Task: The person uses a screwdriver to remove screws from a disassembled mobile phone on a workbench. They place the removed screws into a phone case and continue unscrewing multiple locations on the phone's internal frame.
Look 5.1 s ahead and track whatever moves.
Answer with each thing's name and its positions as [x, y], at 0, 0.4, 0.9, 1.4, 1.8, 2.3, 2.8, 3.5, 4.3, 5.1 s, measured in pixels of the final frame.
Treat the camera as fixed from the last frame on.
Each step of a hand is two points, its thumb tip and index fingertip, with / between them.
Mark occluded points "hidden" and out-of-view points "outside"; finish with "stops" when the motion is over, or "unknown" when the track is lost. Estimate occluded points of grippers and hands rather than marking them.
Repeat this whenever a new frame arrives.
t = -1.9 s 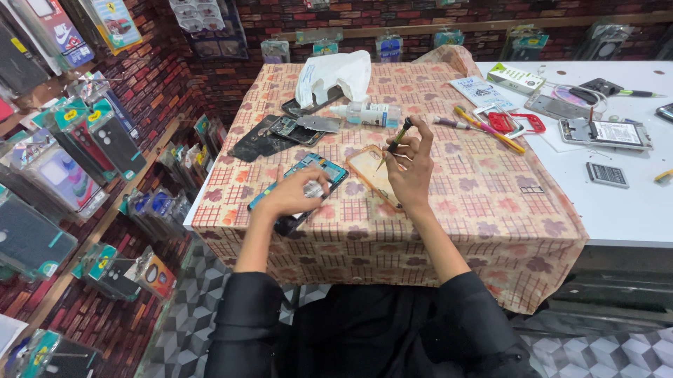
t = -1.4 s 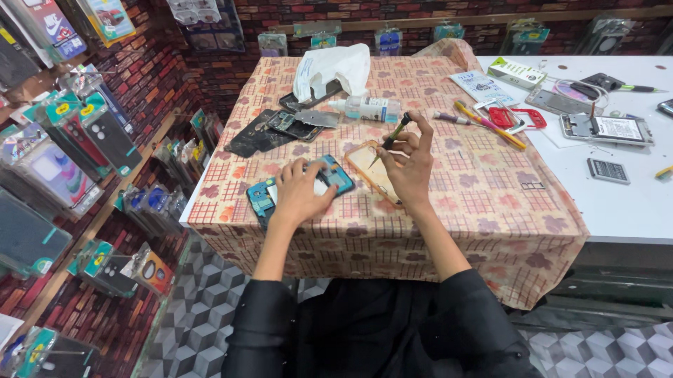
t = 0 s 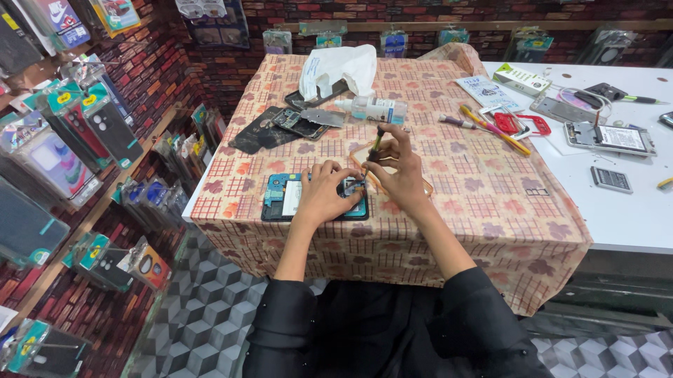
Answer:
green and black screwdriver: [374, 151] [371, 152] [369, 151] [370, 150] [368, 150] [368, 150] [401, 135] [397, 139] [399, 139] [379, 144]
left hand: [359, 197]/[357, 180] [356, 183]/[358, 177] [359, 183]/[358, 175] [362, 183]/[357, 175] [362, 181]/[358, 175] [364, 180]/[357, 175] [363, 175]/[355, 170] [351, 170]/[357, 168] [351, 182]/[354, 176] [351, 182]/[355, 177]
right hand: [365, 166]/[383, 127] [363, 165]/[379, 125] [367, 160]/[375, 124] [363, 163]/[375, 123] [365, 164]/[376, 120] [366, 162]/[378, 118] [394, 142]/[425, 107] [391, 147]/[413, 112] [391, 146]/[417, 112] [371, 154]/[393, 117]

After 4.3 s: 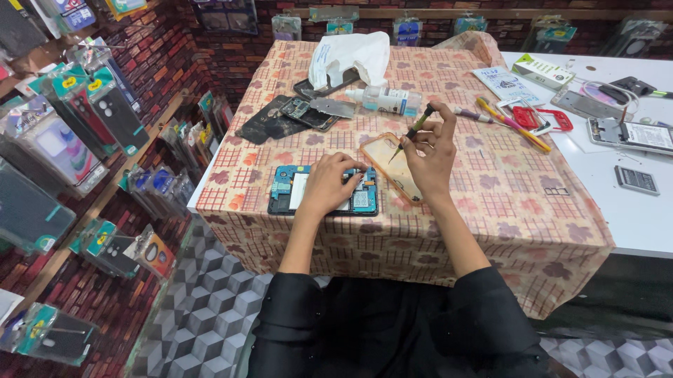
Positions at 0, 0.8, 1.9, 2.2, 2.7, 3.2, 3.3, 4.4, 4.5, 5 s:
green and black screwdriver: [412, 132] [391, 137] [387, 140] [383, 143] [379, 142] [382, 143] [381, 143] [420, 139] [419, 140] [414, 137]
left hand: [360, 176]/[363, 170] [361, 176]/[364, 171] [360, 177]/[367, 168] [360, 176]/[367, 167] [359, 178]/[366, 168] [359, 177]/[364, 167] [359, 177]/[365, 167] [359, 185]/[364, 172] [361, 188]/[363, 173] [362, 191]/[363, 178]
right hand: [404, 139]/[432, 104] [382, 147]/[407, 108] [378, 149]/[401, 112] [373, 153]/[392, 119] [373, 153]/[386, 116] [377, 153]/[395, 118] [374, 154]/[394, 119] [411, 146]/[436, 112] [412, 145]/[436, 112] [404, 144]/[438, 108]

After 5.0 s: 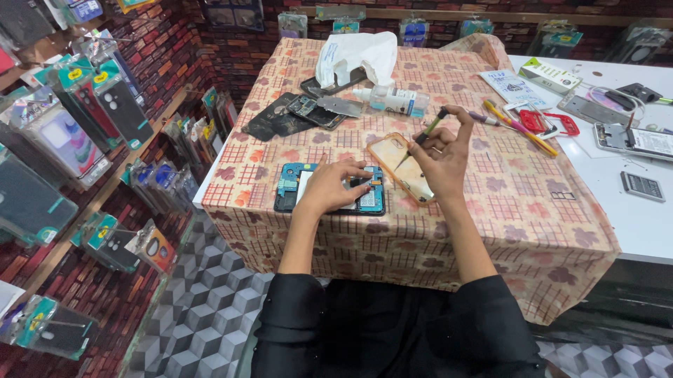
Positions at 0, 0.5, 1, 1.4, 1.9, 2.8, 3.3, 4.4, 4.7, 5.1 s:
green and black screwdriver: [422, 138] [397, 151] [394, 152] [394, 152] [393, 153] [383, 159] [389, 159] [391, 157] [418, 141] [414, 143]
left hand: [368, 191]/[369, 178] [367, 206]/[368, 179] stops
right hand: [411, 145]/[447, 109] [388, 166]/[410, 122] [386, 171]/[407, 125] [386, 170]/[407, 124] [386, 170]/[406, 125] [385, 175]/[391, 135] [381, 177]/[393, 132] [379, 178]/[393, 128] [402, 150]/[431, 112] [403, 150]/[428, 113]

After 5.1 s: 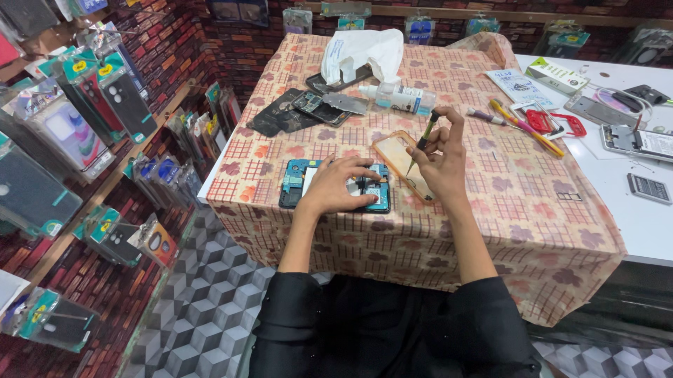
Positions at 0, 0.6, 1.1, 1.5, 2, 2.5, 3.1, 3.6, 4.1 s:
green and black screwdriver: [422, 142] [424, 139] [407, 124] [316, 127] [295, 136] stops
left hand: [374, 203]/[376, 181] [325, 174]/[324, 166] [300, 207]/[289, 187] [299, 211]/[287, 195] stops
right hand: [410, 149]/[437, 112] [411, 146]/[443, 110] [390, 133]/[432, 96] [302, 140]/[330, 98] [284, 146]/[307, 104] stops

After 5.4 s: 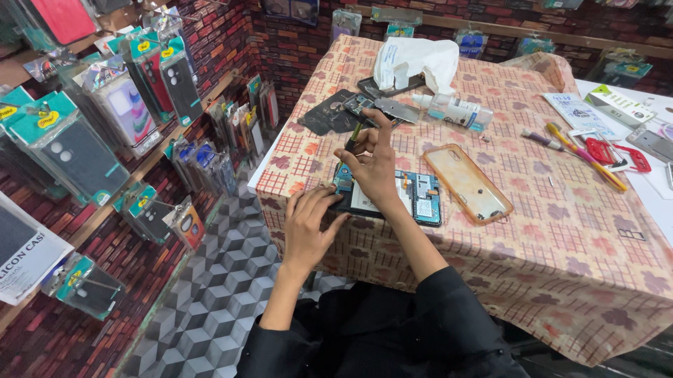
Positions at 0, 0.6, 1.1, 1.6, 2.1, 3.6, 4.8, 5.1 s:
left hand: [347, 215]/[337, 197] [347, 214]/[337, 196] [346, 214]/[337, 197] [346, 214]/[337, 197] [346, 214]/[336, 197] [341, 180]/[333, 179] stops
right hand: [338, 152]/[367, 110] [340, 152]/[367, 111] [339, 151]/[369, 111] [343, 150]/[374, 111] [343, 150]/[375, 112] stops

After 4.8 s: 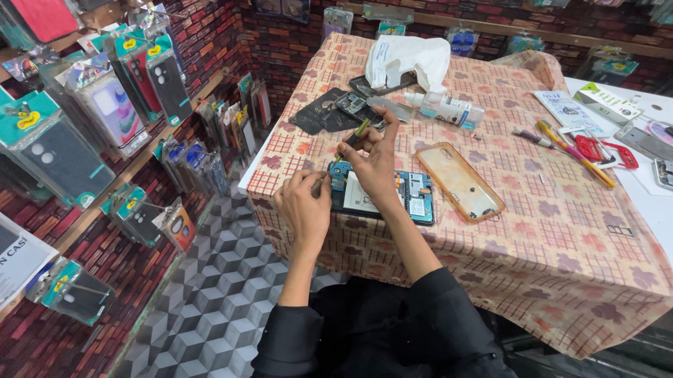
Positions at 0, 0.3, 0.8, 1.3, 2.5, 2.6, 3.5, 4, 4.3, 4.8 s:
green and black screwdriver: [353, 139] [352, 138] [351, 141] [342, 145] [332, 150] [331, 149] [338, 148] [345, 148] [339, 149] [347, 148]
left hand: [328, 178]/[324, 177] [327, 178]/[324, 176] [325, 184]/[327, 175] [314, 197]/[326, 175] [318, 201]/[323, 187] [318, 201]/[324, 187] [321, 211]/[324, 186] [323, 216]/[324, 186] [338, 217]/[327, 186] [341, 214]/[325, 189]
right hand: [340, 146]/[374, 109] [339, 147]/[372, 110] [340, 147]/[371, 110] [334, 152]/[357, 114] [325, 160]/[338, 118] [328, 159]/[337, 118] [340, 156]/[348, 121] [329, 158]/[353, 118] [332, 162]/[352, 116] [337, 161]/[365, 115]

